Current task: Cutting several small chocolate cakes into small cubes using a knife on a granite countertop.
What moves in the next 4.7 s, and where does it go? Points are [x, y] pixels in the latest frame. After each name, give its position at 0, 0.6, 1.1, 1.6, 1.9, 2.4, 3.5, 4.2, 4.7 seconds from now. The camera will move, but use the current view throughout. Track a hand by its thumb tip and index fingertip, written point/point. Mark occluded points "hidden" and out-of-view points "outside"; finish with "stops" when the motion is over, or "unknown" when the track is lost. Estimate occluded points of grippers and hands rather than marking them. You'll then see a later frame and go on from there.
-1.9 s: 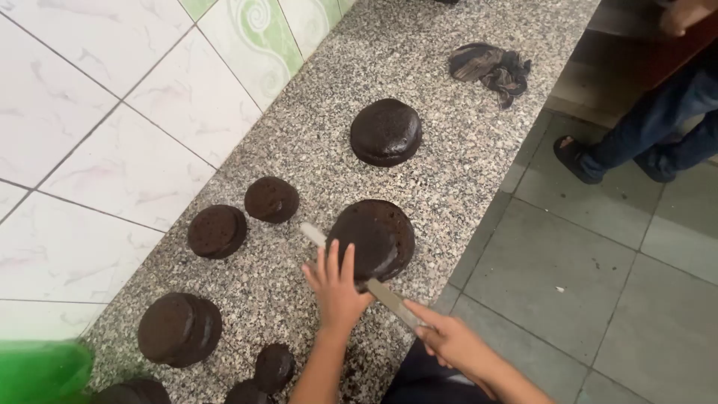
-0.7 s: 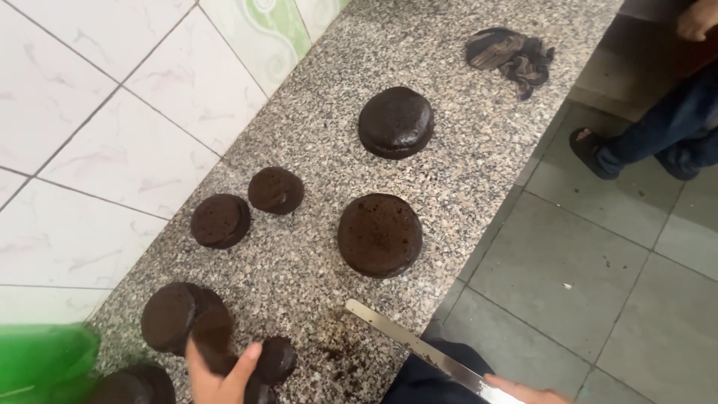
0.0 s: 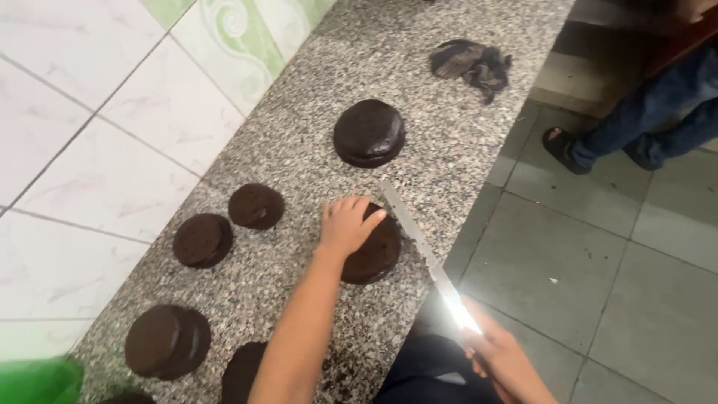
long serrated steel knife: [435, 269] [410, 275] [409, 276] [402, 278] [424, 314] [411, 273] [411, 257] [409, 299] [407, 260]
large trimmed chocolate cake: [365, 242] [354, 276] [353, 282] [352, 279] [357, 276] [351, 269] [353, 261] [352, 255] [348, 249]
left hand: [384, 213]/[368, 193] [362, 303]/[336, 259] [372, 332]/[356, 276] [377, 320]/[356, 274] [383, 313]/[356, 270] [371, 312]/[350, 264] [374, 304]/[348, 255] [376, 294]/[349, 254] [380, 298]/[343, 251]
right hand: [462, 334]/[463, 302] [440, 327]/[434, 299] [441, 330]/[434, 300] [429, 321]/[422, 290] [461, 368]/[453, 336] [447, 320]/[435, 291] [445, 305]/[436, 275] [439, 339]/[429, 307] [440, 305]/[432, 275]

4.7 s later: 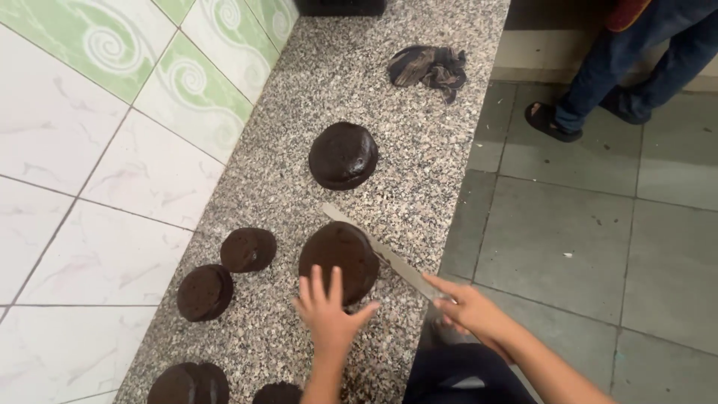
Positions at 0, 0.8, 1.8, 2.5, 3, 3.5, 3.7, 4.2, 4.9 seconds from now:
long serrated steel knife: [397, 264] [399, 291] [402, 295] [352, 332] [362, 324] [404, 315] [429, 283] [405, 272] [406, 283]
large trimmed chocolate cake: [339, 263] [337, 254] [349, 251] [350, 250] [352, 254] [352, 254] [344, 255] [352, 288] [352, 292]
round pitted chocolate cake layer: hidden hidden hidden [348, 245] [350, 246] [396, 182] stops
left hand: [378, 305]/[333, 265] [366, 287]/[324, 252] [365, 290]/[327, 260] [334, 236]/[301, 221] [345, 234]/[353, 218] [348, 179]/[342, 177] [345, 218]/[341, 214] [334, 295]/[318, 278] [375, 334]/[353, 290]
right hand: [436, 303]/[424, 274] [438, 330]/[422, 300] [433, 334]/[425, 304] [409, 367]/[387, 337] [429, 364]/[409, 335] [478, 368]/[461, 336] [481, 354]/[473, 321] [441, 328]/[437, 300] [451, 338]/[442, 308]

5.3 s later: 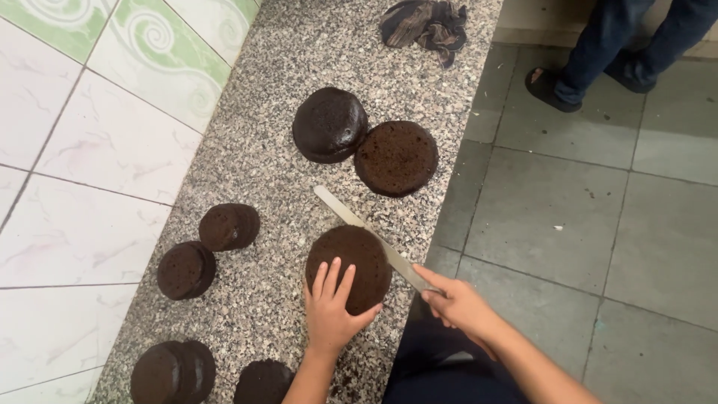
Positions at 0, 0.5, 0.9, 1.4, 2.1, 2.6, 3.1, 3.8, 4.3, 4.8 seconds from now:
long serrated steel knife: [393, 256] [389, 246] [404, 267] [405, 287] [397, 261] [392, 277] [391, 243] [386, 266] [397, 256] [408, 282]
large trimmed chocolate cake: [349, 270] [345, 269] [341, 267] [340, 263] [336, 261] [337, 257] [339, 256] [331, 252] stops
left hand: [379, 308]/[353, 270] [402, 319]/[358, 278] [370, 305]/[342, 263] [372, 294]/[342, 259] [366, 296]/[335, 256] [367, 289]/[336, 253] [384, 301]/[346, 259] [368, 287]/[336, 250] [396, 294]/[349, 260] [365, 282]/[332, 248]
right hand: [426, 298]/[415, 268] [432, 294]/[421, 266] [456, 314]/[440, 284] [441, 327]/[428, 295] [440, 305]/[428, 274] [424, 310]/[410, 280] [431, 283]/[420, 255] [419, 301]/[406, 272] [437, 301]/[426, 271] [449, 326]/[437, 297]

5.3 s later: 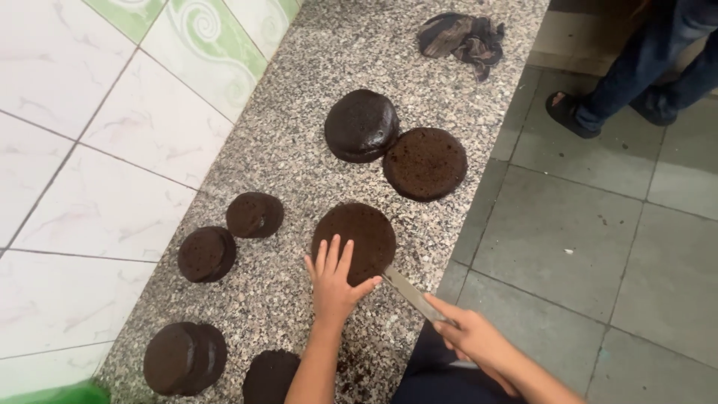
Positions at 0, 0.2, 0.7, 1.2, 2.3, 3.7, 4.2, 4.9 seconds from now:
long serrated steel knife: [406, 290] [399, 289] [395, 324] [470, 250] [417, 290] [497, 252] [417, 285] [447, 208]
large trimmed chocolate cake: [353, 244] [351, 243] [350, 242] [350, 242] [352, 245] [349, 243] [321, 270] [244, 326]
round pitted chocolate cake layer: [425, 164] [425, 164] [425, 164] [425, 164] [351, 234] [348, 235] [318, 264] [238, 323]
left hand: [381, 282]/[349, 244] [381, 283]/[347, 242] [331, 271]/[308, 247] [310, 263]/[291, 249] [309, 249]/[298, 235] [331, 231]/[328, 224] [297, 283]/[292, 256] [221, 358]/[221, 326]
right hand: [436, 326]/[423, 297] [429, 326]/[419, 296] [455, 360]/[432, 329] [495, 307]/[491, 280] [447, 329]/[436, 300] [540, 323]/[532, 296] [467, 334]/[459, 300] [485, 272]/[486, 242]

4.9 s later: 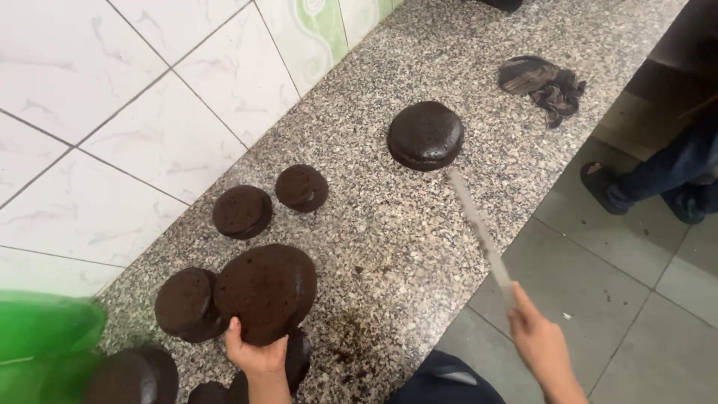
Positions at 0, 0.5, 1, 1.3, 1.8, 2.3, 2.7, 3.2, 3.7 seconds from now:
long serrated steel knife: [487, 241] [386, 293] [387, 288] [388, 285] [389, 280] [389, 258] [366, 257] [316, 246] [329, 262]
large trimmed chocolate cake: [266, 296] [277, 211] [335, 109] [330, 132] [345, 132] stops
round pitted chocolate cake layer: [265, 291] [272, 206] [332, 103] [329, 126] [344, 126] stops
left hand: [234, 320]/[239, 290] [237, 232]/[246, 198] [312, 110]/[319, 95] [307, 135]/[305, 140] [385, 297]/[367, 271] [294, 302]/[270, 288] [273, 299]/[248, 285] [253, 326]/[229, 318] [256, 338]/[234, 330]
right hand: [510, 314]/[517, 285] [458, 351]/[435, 323] unknown

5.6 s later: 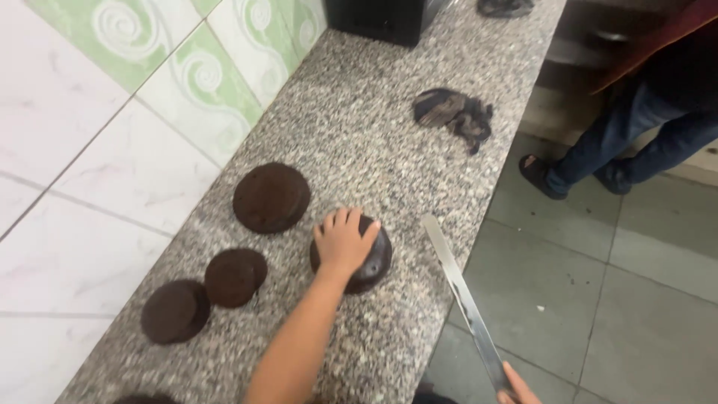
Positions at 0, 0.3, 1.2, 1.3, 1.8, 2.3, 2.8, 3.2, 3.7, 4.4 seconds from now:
long serrated steel knife: [469, 309] [413, 327] [420, 372] [407, 360] [416, 383] [398, 330] [392, 344] [422, 359] [421, 338] [423, 372]
glossy domed chocolate cake: [351, 254] [348, 349] [353, 365] [350, 365] [351, 362] [358, 346] [352, 334] [367, 332] [368, 307] [363, 307]
left hand: [376, 227]/[356, 213] [339, 308]/[318, 298] outside/[354, 356] outside/[353, 358] outside/[352, 352] [377, 398]/[353, 333] [386, 371]/[342, 326] [419, 380]/[363, 333] [385, 354]/[346, 294] [399, 341]/[342, 301]
right hand: [500, 394]/[505, 367] outside/[453, 370] outside outside outside [437, 400]/[432, 360] outside/[420, 367] outside/[458, 392] outside/[453, 368] outside

